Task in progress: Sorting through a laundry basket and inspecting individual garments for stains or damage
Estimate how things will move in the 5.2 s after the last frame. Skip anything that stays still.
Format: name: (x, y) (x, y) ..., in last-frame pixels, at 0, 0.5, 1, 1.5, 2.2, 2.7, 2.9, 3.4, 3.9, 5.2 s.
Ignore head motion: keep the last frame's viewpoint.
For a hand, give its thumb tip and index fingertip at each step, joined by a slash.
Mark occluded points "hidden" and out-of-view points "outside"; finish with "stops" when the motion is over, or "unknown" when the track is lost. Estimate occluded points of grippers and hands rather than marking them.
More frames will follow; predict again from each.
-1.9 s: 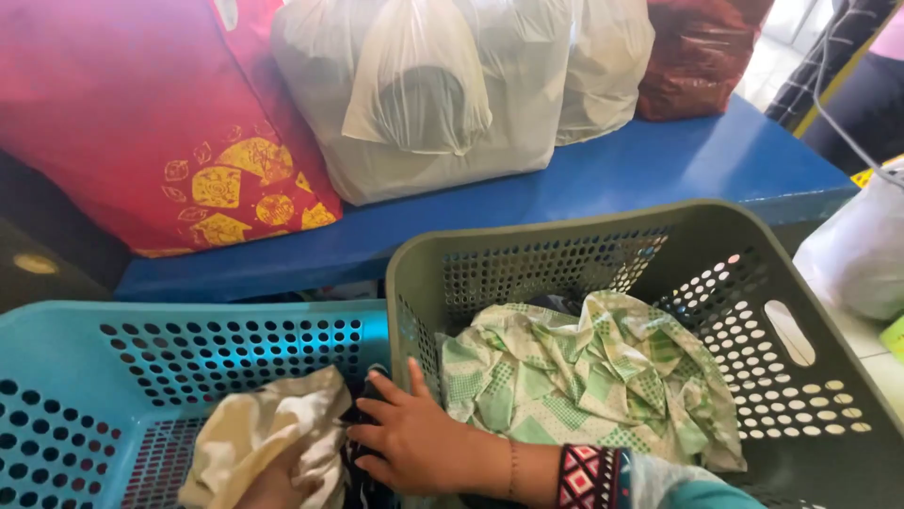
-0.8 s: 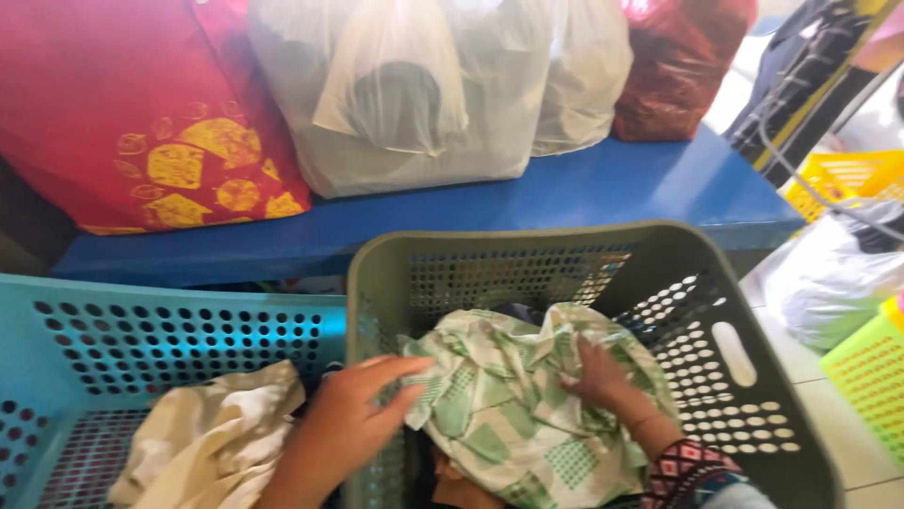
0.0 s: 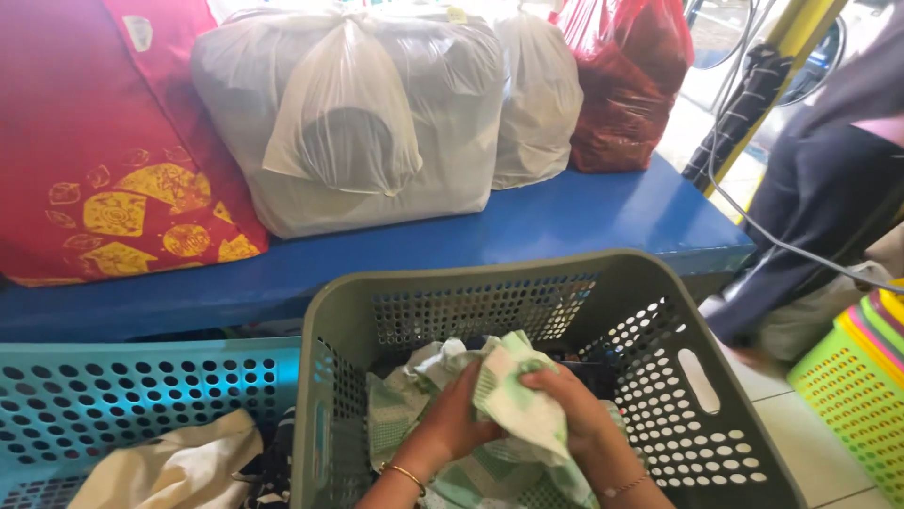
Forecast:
green and white patterned shirt: (494, 421) (509, 415) (501, 406) (483, 406) (521, 399) (510, 396) (489, 385) (493, 409) (513, 401) (522, 380)
left hand: (503, 438)/(482, 356) (505, 449)/(470, 353) (464, 362)/(473, 361) (404, 332)/(426, 329) (517, 466)/(517, 419) (434, 353)/(449, 341) (422, 342)/(436, 331) (484, 383)/(480, 349) (475, 399)/(474, 370) (429, 352)/(441, 337)
right hand: (532, 383)/(516, 375) (566, 378)/(533, 365) (550, 348)/(529, 339) (526, 381)/(518, 393) (582, 359)/(553, 356) (607, 346)/(591, 332) (579, 346)/(593, 324) (534, 377)/(524, 362) (622, 337)/(611, 329) (633, 319)/(628, 319)

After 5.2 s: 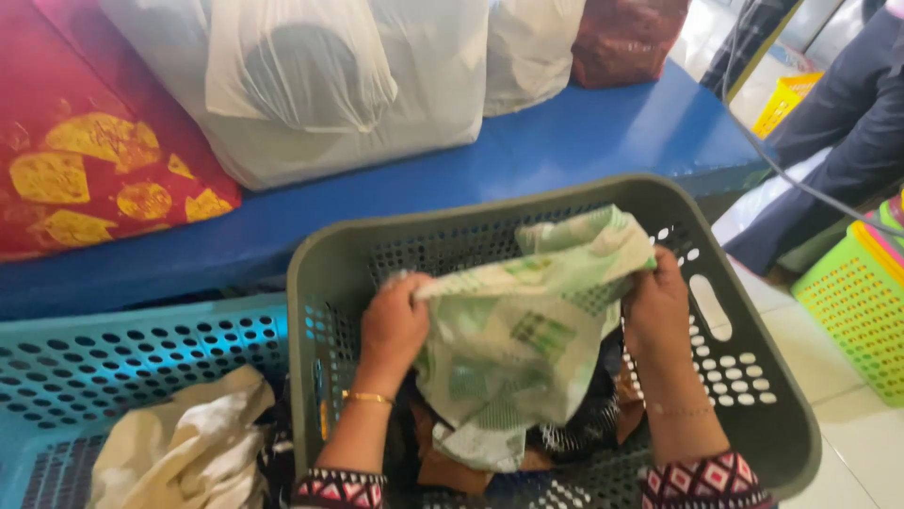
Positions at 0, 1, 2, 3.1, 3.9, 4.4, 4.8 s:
green and white patterned shirt: (520, 328) (517, 294) (513, 339) (478, 273) (515, 339) (519, 315) (505, 377)
left hand: (421, 303)/(433, 287) (443, 213)/(446, 176) (473, 312)/(479, 306) (409, 130)/(424, 101) (451, 283)/(463, 278) (407, 268)/(397, 266) (482, 361)/(460, 326)
right hand: (640, 254)/(634, 254) (602, 252)/(597, 243) (494, 391)/(482, 370) (502, 324)/(502, 288) (598, 250)/(571, 250) (653, 257)/(667, 268) (521, 315)/(521, 274)

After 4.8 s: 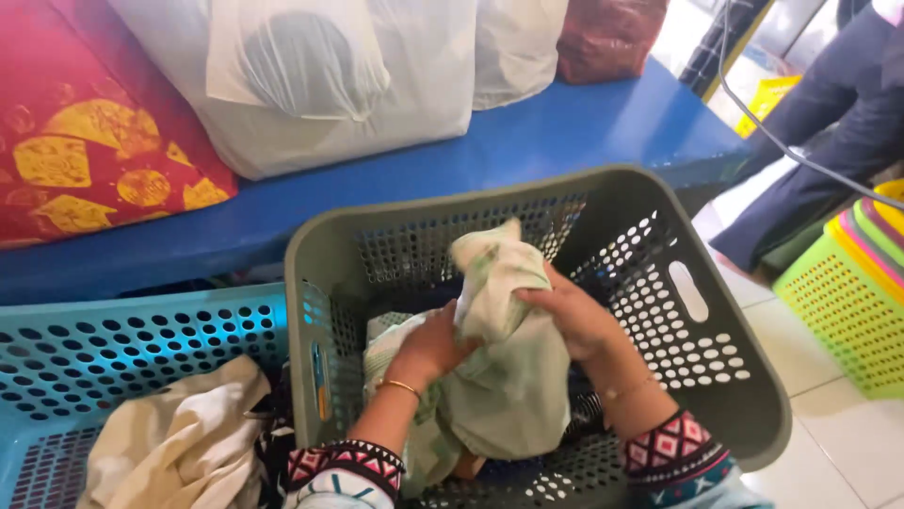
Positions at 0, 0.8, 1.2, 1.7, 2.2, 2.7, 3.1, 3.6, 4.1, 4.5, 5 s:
green and white patterned shirt: (497, 361) (495, 351) (505, 360) (502, 367) (510, 330) (499, 343) (498, 360) (488, 353) (488, 362) (489, 365) (491, 370)
left hand: (474, 346)/(453, 312) (420, 281)/(423, 284) (400, 268)/(402, 270) (413, 295)/(425, 269) (419, 279)/(420, 259) (381, 289)/(376, 260) (382, 293)/(384, 287) (463, 297)/(450, 293) (475, 307)/(476, 294) (486, 316)/(493, 298) (495, 321)/(495, 291)
right hand: (514, 298)/(513, 259) (576, 270)/(574, 267) (573, 272)/(573, 276) (583, 296)/(579, 293) (646, 245)/(655, 233) (608, 274)/(613, 255) (619, 279)/(619, 271) (517, 293)/(518, 287) (502, 303)/(503, 284) (496, 302)/(496, 293) (500, 317)/(497, 308)

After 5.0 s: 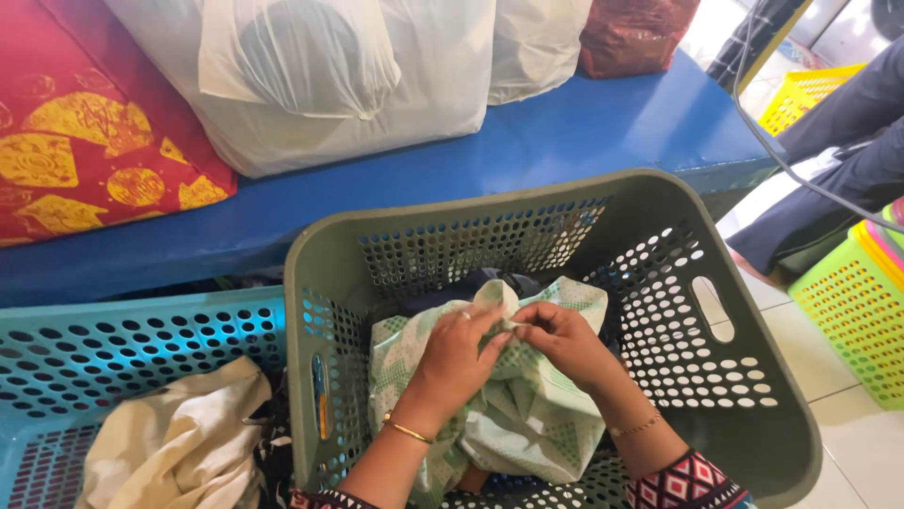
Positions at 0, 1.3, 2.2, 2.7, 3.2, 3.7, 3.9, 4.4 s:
left hand: (507, 338)/(508, 306) (503, 340)/(503, 353) (492, 326)/(489, 328) (503, 330)/(490, 329) (485, 315)/(485, 309) (486, 329)/(488, 315) (486, 333)/(493, 315) (488, 334)/(499, 328)
right hand: (512, 332)/(509, 322) (517, 346)/(508, 336) (542, 315)/(540, 315) (532, 326)/(529, 316) (543, 317)/(546, 284) (555, 320)/(543, 294) (577, 301)/(566, 290) (527, 347)/(512, 348)

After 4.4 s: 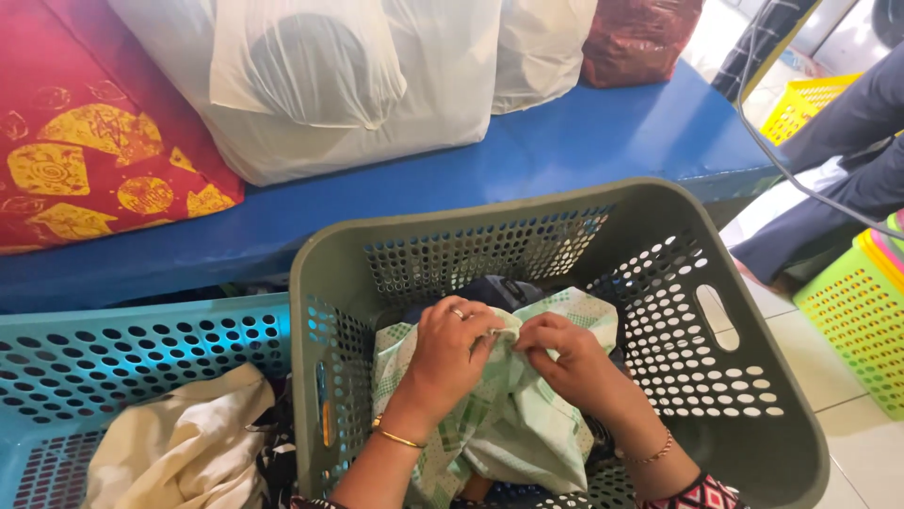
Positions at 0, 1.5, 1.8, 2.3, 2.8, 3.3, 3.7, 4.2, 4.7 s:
left hand: (492, 336)/(502, 330) (508, 356)/(509, 345) (510, 353)/(504, 341) (502, 343)/(504, 336) (507, 353)/(511, 347) (510, 350)/(513, 347) (510, 349)/(514, 343) (527, 348)/(516, 330) (547, 355)/(516, 333)
right hand: (531, 349)/(515, 350) (531, 361)/(521, 348) (530, 363)/(525, 349) (528, 356)/(523, 336) (531, 365)/(518, 341) (539, 355)/(533, 345) (528, 351)/(527, 344) (566, 311)/(564, 296) (547, 305)/(552, 296)

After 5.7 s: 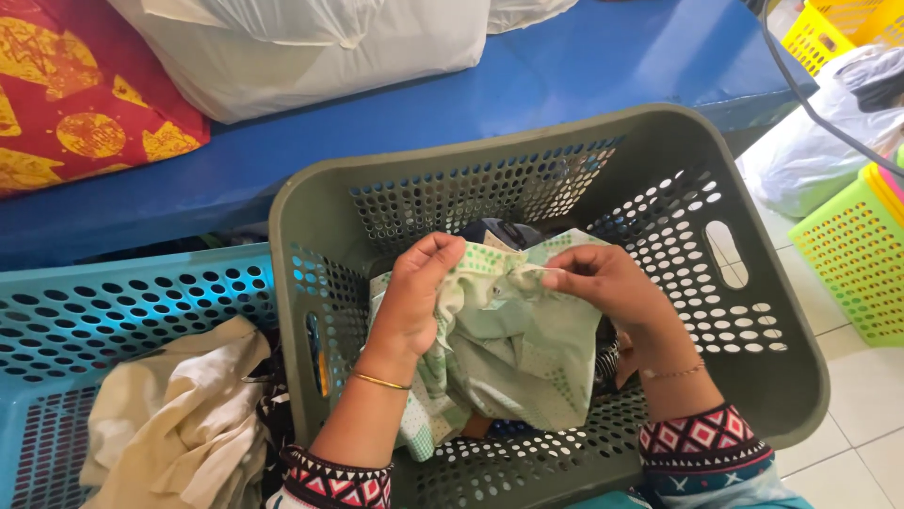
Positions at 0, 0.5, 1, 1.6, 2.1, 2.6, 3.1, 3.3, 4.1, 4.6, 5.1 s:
green and white patterned shirt: (494, 336) (498, 328) (505, 321) (494, 339) (492, 342) (491, 350) (492, 346) (492, 346) (497, 350) stops
left hand: (457, 244)/(459, 251) (453, 258)/(454, 250) (471, 258)/(472, 255) (506, 309)/(496, 309) (495, 286)/(492, 279) (503, 294)/(507, 287) (499, 286)/(506, 288) (502, 290)/(508, 290) (517, 306)/(518, 302) stops
right hand: (542, 287)/(547, 274) (588, 260)/(579, 245) (611, 239)/(613, 227) (551, 296)/(548, 283) (555, 302)/(550, 291) (523, 299)/(523, 295) (520, 305)/(515, 295) (523, 307)/(518, 297) (523, 312)/(526, 296) (526, 311)/(528, 305) (524, 303)/(530, 299)

